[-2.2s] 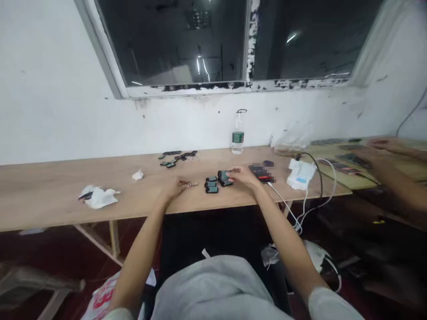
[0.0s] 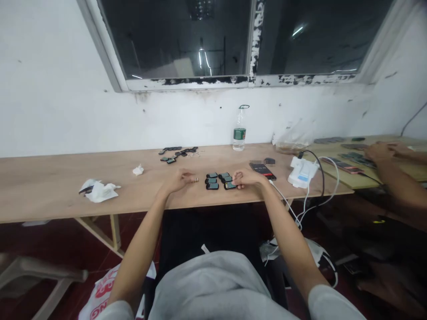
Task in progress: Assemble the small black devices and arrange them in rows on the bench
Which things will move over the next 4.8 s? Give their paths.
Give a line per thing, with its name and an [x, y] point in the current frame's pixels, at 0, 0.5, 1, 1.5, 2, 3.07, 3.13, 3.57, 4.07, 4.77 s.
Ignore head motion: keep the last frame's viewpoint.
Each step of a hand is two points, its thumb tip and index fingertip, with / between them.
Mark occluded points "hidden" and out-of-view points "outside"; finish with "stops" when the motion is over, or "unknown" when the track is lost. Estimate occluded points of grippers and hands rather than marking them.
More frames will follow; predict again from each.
small black device: [227, 179] [226, 179] [226, 176] [217, 171] [214, 173] [226, 180] stops
small black device: [224, 175] [224, 175] [224, 175] [224, 175] [224, 175] [224, 175] [224, 175] [224, 175] [235, 176] [233, 169]
left hand: [196, 178]/[195, 176] [193, 184]/[191, 176] [192, 179]/[189, 178] [211, 177]/[213, 171] [211, 175]/[211, 171] [214, 192]/[217, 185] [214, 192]/[217, 186] [209, 183]/[212, 180] [194, 181]/[193, 177] [193, 179]/[191, 178]
right hand: [230, 186]/[235, 182] [227, 179]/[232, 181] [227, 175]/[232, 173] [218, 169]/[223, 169] [213, 171]/[219, 171] [228, 178]/[229, 179] [228, 178]/[228, 179] [229, 176]/[224, 177] [236, 176]/[238, 177] [237, 168]/[236, 166]

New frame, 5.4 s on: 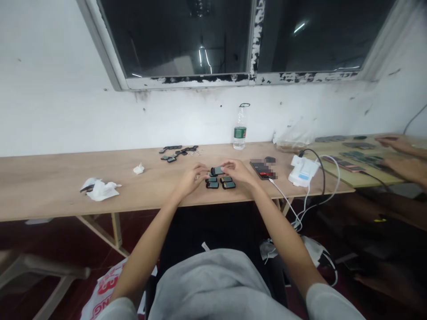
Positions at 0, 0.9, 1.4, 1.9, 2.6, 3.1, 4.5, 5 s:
small black device: [216, 171] [212, 175] [215, 171] [228, 173] hidden hidden hidden hidden
small black device: [212, 185] [212, 185] [212, 185] [212, 185] [212, 185] [211, 185] [212, 174] [209, 182]
left hand: [211, 176]/[212, 172] [211, 181]/[204, 173] [212, 176]/[208, 171] [216, 189]/[218, 178] [203, 176]/[205, 170] [197, 180]/[195, 179] [211, 174]/[210, 172] [207, 186]/[207, 179]
right hand: [220, 169]/[220, 167] [214, 174]/[214, 171] [219, 169]/[218, 167] [233, 171]/[231, 171] [216, 181]/[218, 184] [213, 187]/[218, 188] [214, 173]/[216, 172] [208, 181]/[210, 180]

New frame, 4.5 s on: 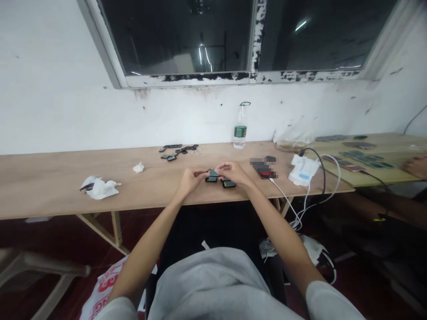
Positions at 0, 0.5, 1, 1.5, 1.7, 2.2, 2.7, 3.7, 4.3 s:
small black device: [212, 173] [209, 181] [210, 185] stops
left hand: [211, 173]/[210, 171] [207, 185]/[207, 178] [212, 186]/[214, 184] [200, 177]/[201, 174] [200, 180]/[200, 178] [199, 177]/[199, 176] [205, 173]/[208, 171] [209, 179]/[210, 171] unknown
right hand: [214, 172]/[216, 171] [209, 180]/[210, 179] [216, 178]/[212, 180] [215, 179]/[212, 179] [214, 180]/[214, 179] [214, 174]/[212, 170] [213, 170]/[209, 169] [211, 173]/[208, 172] [213, 176]/[211, 172]

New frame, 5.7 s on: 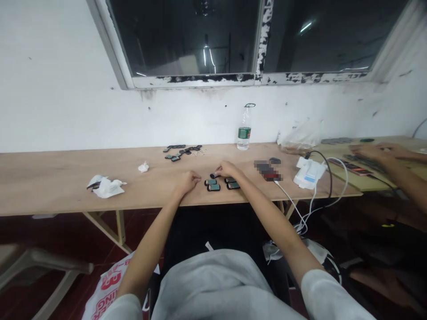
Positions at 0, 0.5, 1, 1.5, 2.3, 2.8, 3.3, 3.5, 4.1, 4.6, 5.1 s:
small black device: [216, 175] [215, 174] [214, 174] [215, 168] [209, 170] [209, 173] [213, 174] [213, 175] [215, 176] stops
left hand: [199, 179]/[202, 179] [199, 179]/[201, 179] [199, 179]/[201, 179] [199, 178]/[201, 178] [204, 171]/[206, 171] [206, 176]/[205, 174] [215, 193]/[219, 180] [216, 194]/[219, 181] [216, 190]/[219, 178] [217, 192]/[220, 179] [215, 191]/[218, 182]
right hand: [215, 175]/[217, 174] [214, 175]/[218, 174] [214, 177]/[216, 173] [214, 167]/[216, 165] [209, 169]/[211, 168] [208, 172]/[210, 171] [216, 173]/[214, 175] [216, 174]/[215, 176] [226, 182]/[222, 179] [222, 179]/[220, 173] [227, 181]/[224, 178]

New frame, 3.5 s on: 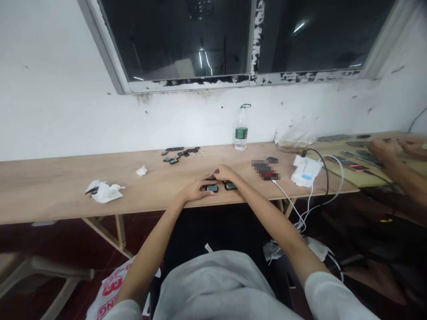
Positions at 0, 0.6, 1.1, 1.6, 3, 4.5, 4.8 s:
left hand: [214, 195]/[217, 183] [214, 192]/[217, 179] [216, 193]/[218, 180] [213, 192]/[216, 183] [202, 182]/[203, 182] stops
right hand: [215, 176]/[214, 177] [224, 183]/[221, 180] [220, 180]/[218, 174] [226, 182]/[223, 179] [233, 177]/[234, 181] [233, 189]/[233, 187] [231, 187]/[231, 185]

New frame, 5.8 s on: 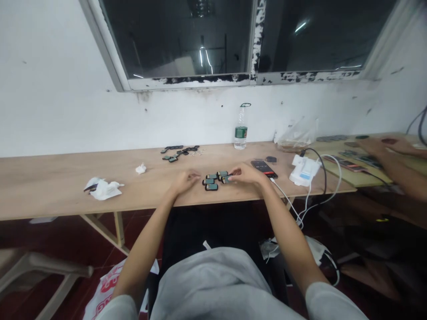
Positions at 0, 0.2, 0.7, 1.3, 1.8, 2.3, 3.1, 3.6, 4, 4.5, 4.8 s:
small black device: [225, 180] [222, 171] [217, 175] [216, 176] [217, 177] [217, 175] [229, 182] [227, 183] hidden hidden hidden
left hand: [201, 177]/[201, 177] [207, 175]/[207, 172] [209, 176]/[213, 175] [210, 182]/[212, 180] [210, 183]/[215, 178] [206, 175]/[208, 173] [195, 181]/[195, 179] [197, 181]/[196, 179] [198, 179]/[197, 177] [210, 192]/[209, 193] [208, 191]/[208, 192]
right hand: [228, 180]/[228, 179] [224, 173]/[224, 172] [217, 174]/[216, 172] [216, 177]/[214, 175] [216, 176]/[215, 175] [218, 174]/[219, 173] [230, 182]/[232, 182] [223, 181]/[221, 181] [217, 190]/[216, 190] [214, 190]/[216, 189] [213, 192]/[211, 185]

